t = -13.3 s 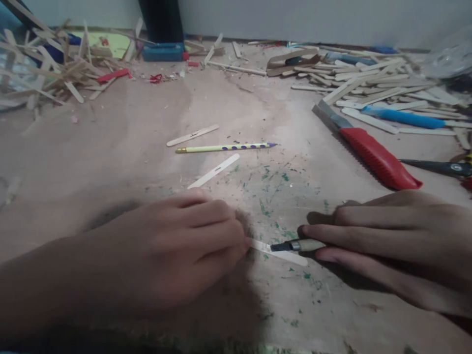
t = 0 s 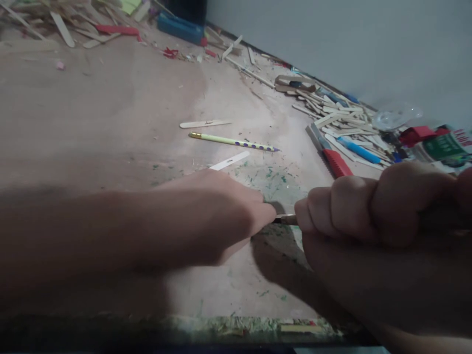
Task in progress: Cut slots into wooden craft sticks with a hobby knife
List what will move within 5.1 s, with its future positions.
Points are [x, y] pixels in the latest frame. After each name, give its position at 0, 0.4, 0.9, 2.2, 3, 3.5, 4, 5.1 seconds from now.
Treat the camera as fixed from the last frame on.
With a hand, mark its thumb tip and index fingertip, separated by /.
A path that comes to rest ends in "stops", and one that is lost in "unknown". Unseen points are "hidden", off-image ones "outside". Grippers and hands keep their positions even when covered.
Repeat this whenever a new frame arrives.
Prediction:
olive-handled hobby knife: [369, 218] [379, 220] [379, 221] [366, 223] [389, 223] [393, 216] [379, 221] [336, 194]
wooden craft stick: [279, 216] [279, 217] [280, 216] [276, 217] [271, 217] [269, 217] [273, 214] [264, 216]
left hand: [234, 228]/[236, 234] [237, 229]/[243, 232] [237, 230]/[241, 231] [237, 222]/[236, 234] [234, 222]/[229, 231] [229, 224]/[223, 235] [231, 221]/[225, 232] [234, 213]/[226, 230]

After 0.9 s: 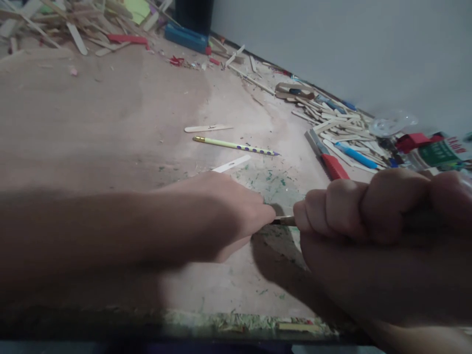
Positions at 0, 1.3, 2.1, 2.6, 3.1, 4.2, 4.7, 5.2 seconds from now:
olive-handled hobby knife: [369, 221] [357, 223] [375, 222] [380, 217] [368, 221] [332, 197] [370, 198] [358, 190]
wooden craft stick: [279, 218] [275, 219] [271, 218] [269, 218] [273, 216] [264, 218] [264, 219] [259, 220]
left hand: [237, 231]/[241, 232] [237, 223]/[237, 235] [235, 223]/[230, 232] [229, 225]/[224, 235] [231, 222]/[226, 232] [235, 215]/[227, 230] [235, 211]/[228, 234] [227, 217]/[226, 230]

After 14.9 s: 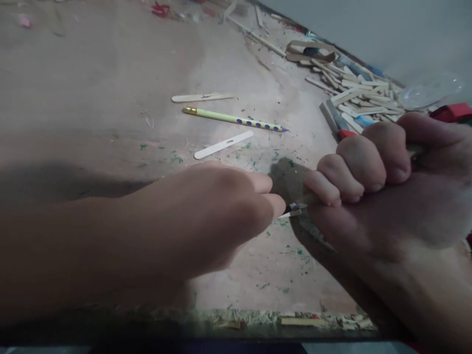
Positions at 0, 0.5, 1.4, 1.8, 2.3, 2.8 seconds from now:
olive-handled hobby knife: [350, 181] [303, 212] [371, 186] [407, 184] [392, 224] [378, 213]
wooden craft stick: [285, 215] [281, 212] [275, 212] [270, 213] [273, 211] [272, 231]
left hand: [212, 219]/[240, 231] [220, 214]/[238, 236] [231, 217]/[241, 237] [234, 211]/[235, 236] [237, 211]/[240, 234] [259, 197]/[248, 219]

